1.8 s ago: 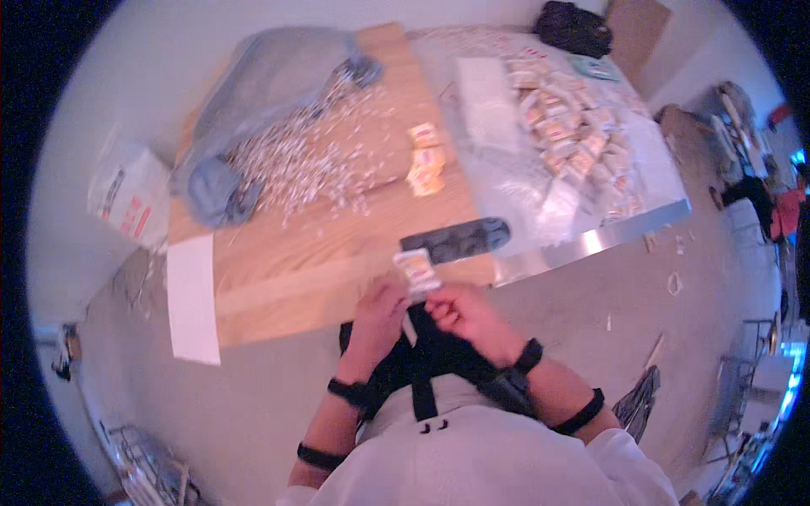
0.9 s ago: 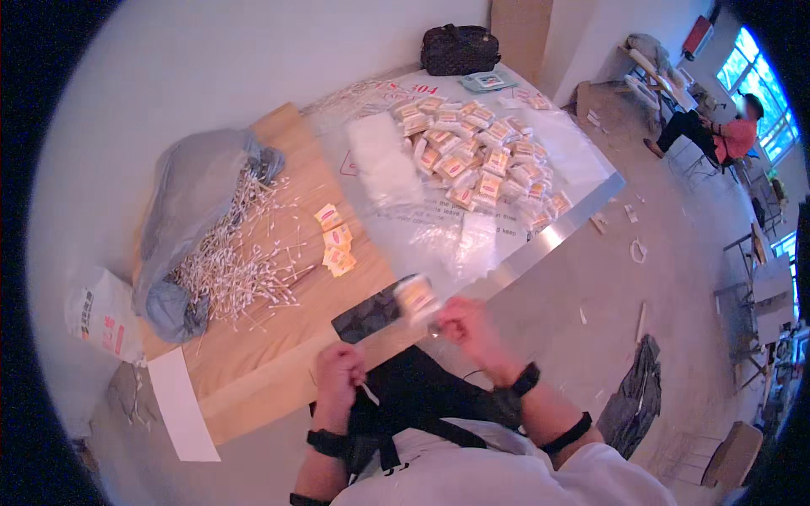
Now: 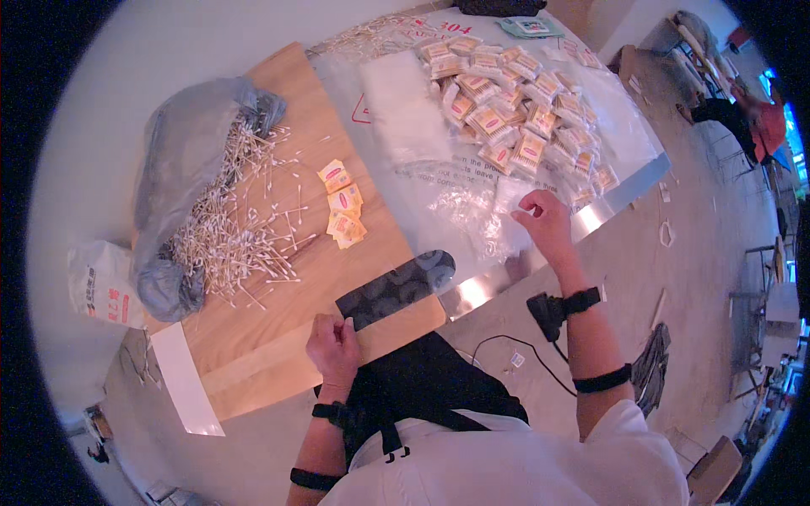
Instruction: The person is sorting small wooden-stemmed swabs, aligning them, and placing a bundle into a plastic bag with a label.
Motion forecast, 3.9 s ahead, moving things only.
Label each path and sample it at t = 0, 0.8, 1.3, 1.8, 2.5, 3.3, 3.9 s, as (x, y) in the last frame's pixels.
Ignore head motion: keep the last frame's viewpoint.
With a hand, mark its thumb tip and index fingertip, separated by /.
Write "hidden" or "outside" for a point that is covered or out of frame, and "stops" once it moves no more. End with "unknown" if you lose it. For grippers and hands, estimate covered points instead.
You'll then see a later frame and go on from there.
small empty clear plastic bag: (510, 202) (517, 208) (514, 262) (424, 306) (408, 313) (403, 320) (470, 264)
left hand: (349, 320)/(340, 327) (346, 314)/(338, 323) (369, 306)/(356, 299) (406, 309)/(399, 316) (406, 336)/(403, 304) (394, 315)/(394, 310) (462, 248)/(464, 241)
right hand: (519, 212)/(528, 209) (522, 216)/(525, 216) (515, 248)/(516, 251) (460, 286)/(468, 290) (410, 305)/(408, 317) (412, 327)/(417, 324) (477, 260)/(473, 271)

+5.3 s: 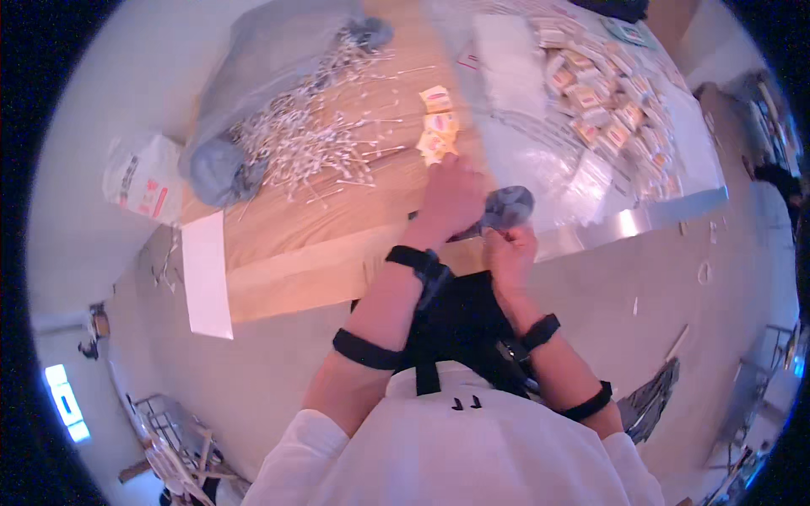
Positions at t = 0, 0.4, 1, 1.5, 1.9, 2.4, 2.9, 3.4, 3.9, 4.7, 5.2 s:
small empty clear plastic bag: (495, 218) (526, 226) hidden hidden hidden hidden hidden hidden hidden hidden hidden
small bunch of wooden cotton swabs: hidden hidden (367, 221) (386, 216) (380, 218) (382, 214) (382, 213) (380, 216) (373, 217) (388, 225) (389, 225)
left hand: (481, 195)/(478, 191) (379, 196)/(374, 181) (369, 230)/(370, 222) (380, 236)/(378, 211) (380, 234)/(377, 213) (383, 232)/(374, 207) (397, 228)/(380, 199) (395, 231)/(376, 197) (378, 234)/(362, 199) (396, 241)/(386, 216) (393, 239)/(382, 208)
right hand: (487, 228)/(496, 233) (524, 245)/(529, 249) (391, 185)/(394, 180) (381, 177)/(392, 173) (402, 166)/(415, 167) (415, 189)/(421, 187) (411, 189)/(416, 189) (411, 188)/(416, 188) (412, 186)/(415, 187) (415, 192)/(421, 190) (412, 202)/(415, 197)

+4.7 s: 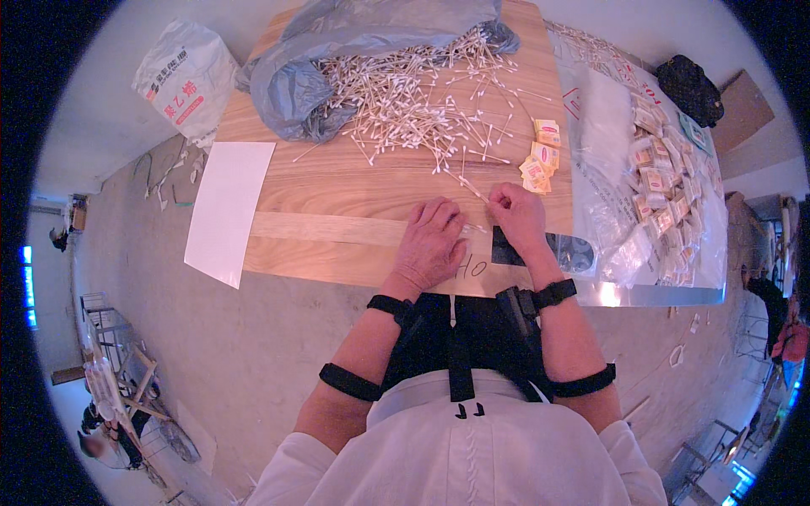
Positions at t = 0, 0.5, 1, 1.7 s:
left hand: (462, 245)/(461, 219) (459, 243)/(462, 209) (462, 234)/(455, 197) (465, 238)/(462, 200)
right hand: (490, 205)/(495, 205) (486, 214)/(490, 210) (481, 206)/(486, 205) (495, 168)/(500, 168)

